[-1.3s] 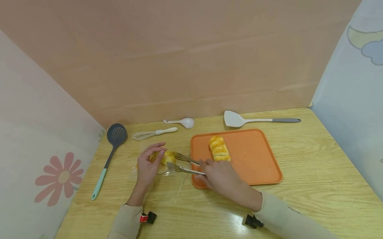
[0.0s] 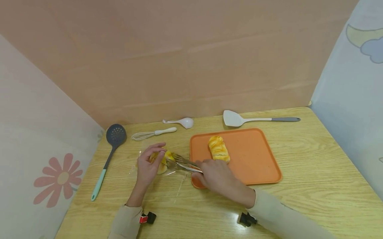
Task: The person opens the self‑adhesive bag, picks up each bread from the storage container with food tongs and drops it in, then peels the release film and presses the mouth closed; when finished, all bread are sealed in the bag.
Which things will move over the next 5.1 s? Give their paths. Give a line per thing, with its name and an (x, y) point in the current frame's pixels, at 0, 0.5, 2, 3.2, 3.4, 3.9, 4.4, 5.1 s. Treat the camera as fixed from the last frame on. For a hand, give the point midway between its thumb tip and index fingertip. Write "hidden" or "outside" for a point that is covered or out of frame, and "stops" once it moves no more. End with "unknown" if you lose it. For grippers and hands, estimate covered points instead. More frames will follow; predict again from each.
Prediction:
metal food tongs: (197, 169) (194, 163) (205, 167) (259, 153) (258, 157) (256, 160) (255, 163) (240, 167)
rectangular orange-striped bread: (218, 149) (218, 149) (218, 149) (218, 149) (218, 149) (219, 150) (217, 152) (202, 155)
yellow croissant: (166, 156) (164, 157) (164, 157) (163, 151) stops
clear self-adhesive plastic bag: (163, 167) (162, 167) (163, 166) (163, 161) stops
left hand: (166, 153) (167, 154) (164, 152) (161, 146) (163, 144) (167, 146) (169, 147) (171, 151)
right hand: (198, 174) (196, 168) (206, 170) (260, 155) (261, 160) (261, 165) (257, 167) (241, 169)

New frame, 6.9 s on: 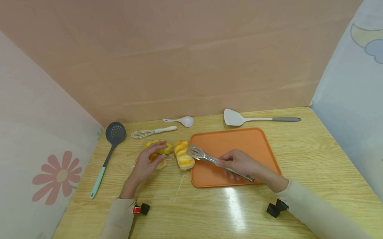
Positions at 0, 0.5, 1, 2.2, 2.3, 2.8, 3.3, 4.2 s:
metal food tongs: (218, 163) (214, 166) (214, 166) (208, 173) (208, 171) (220, 170) (246, 168) (291, 160)
rectangular orange-striped bread: (184, 155) (180, 158) (180, 157) (175, 157) stops
right hand: (219, 168) (214, 171) (214, 170) (207, 175) (208, 175) (220, 174) (247, 169) (298, 160)

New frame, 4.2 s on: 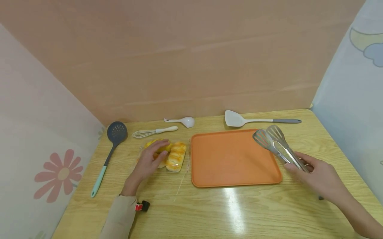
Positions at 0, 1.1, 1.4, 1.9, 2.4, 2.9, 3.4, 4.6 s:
metal food tongs: (291, 160) (311, 157) stops
rectangular orange-striped bread: (176, 157) (176, 157) (176, 157) (175, 159) (174, 160) (170, 152) (167, 146) (188, 139)
yellow croissant: (154, 143) (154, 143) (154, 143) (149, 146) (148, 147) hidden hidden hidden
pale golden croissant: (160, 164) (160, 164) (160, 164) (156, 165) (155, 166) (153, 162) (158, 162) (192, 163)
clear self-adhesive plastic bag: (164, 157) (164, 157) (164, 157) (163, 158) (163, 159) (162, 155) (164, 153) (191, 149)
left hand: (170, 149) (178, 140) (180, 140) (180, 146) (178, 147) (166, 139) (160, 133) (173, 133)
right hand: (298, 161) (322, 161) (320, 160) (320, 155) (320, 145) (300, 145) (260, 153) (211, 152)

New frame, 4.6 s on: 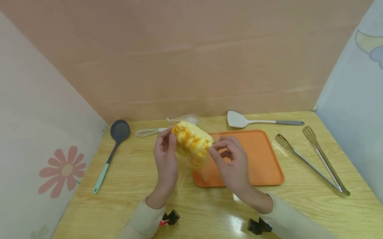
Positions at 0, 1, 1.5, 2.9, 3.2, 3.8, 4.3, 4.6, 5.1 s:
rectangular orange-striped bread: (192, 139) (189, 133) (181, 138) (168, 146) (167, 144) (170, 144) (159, 143) (152, 142) (161, 146)
yellow croissant: hidden (182, 153) (175, 155) (163, 163) (163, 163) (163, 164) hidden hidden hidden
pale golden croissant: (198, 163) (200, 160) (193, 159) (177, 167) (177, 167) (178, 168) (179, 170) (178, 170) (176, 171)
clear self-adhesive plastic bag: (194, 149) (191, 145) (183, 147) (170, 154) (170, 154) (171, 154) (176, 162) stops
left hand: (176, 132) (171, 129) (160, 130) (144, 138) (145, 137) (147, 129) (186, 140) (189, 141) (183, 142)
right hand: (214, 152) (213, 138) (206, 142) (186, 144) (188, 141) (189, 139) (188, 142) (187, 145) (183, 148)

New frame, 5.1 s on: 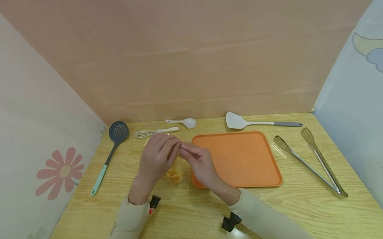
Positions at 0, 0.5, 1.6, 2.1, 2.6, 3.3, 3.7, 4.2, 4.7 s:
rectangular orange-striped bread: (160, 147) (169, 151) (163, 153) (165, 153) (168, 150) stops
left hand: (181, 143) (175, 139) (77, 132) (93, 128) (145, 137) (122, 125) (141, 134) (137, 137) unknown
right hand: (181, 149) (181, 148) (185, 146) (186, 146) stops

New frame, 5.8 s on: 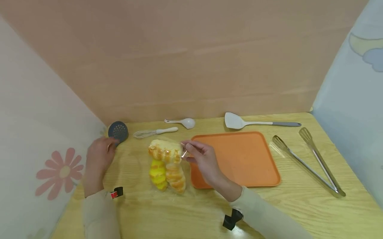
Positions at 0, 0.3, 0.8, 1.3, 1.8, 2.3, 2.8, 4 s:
thin release film strip: (124, 155) (141, 165) stops
left hand: (118, 140) (127, 137) (147, 144) (152, 140) (151, 141) (150, 144) (148, 143) (156, 142)

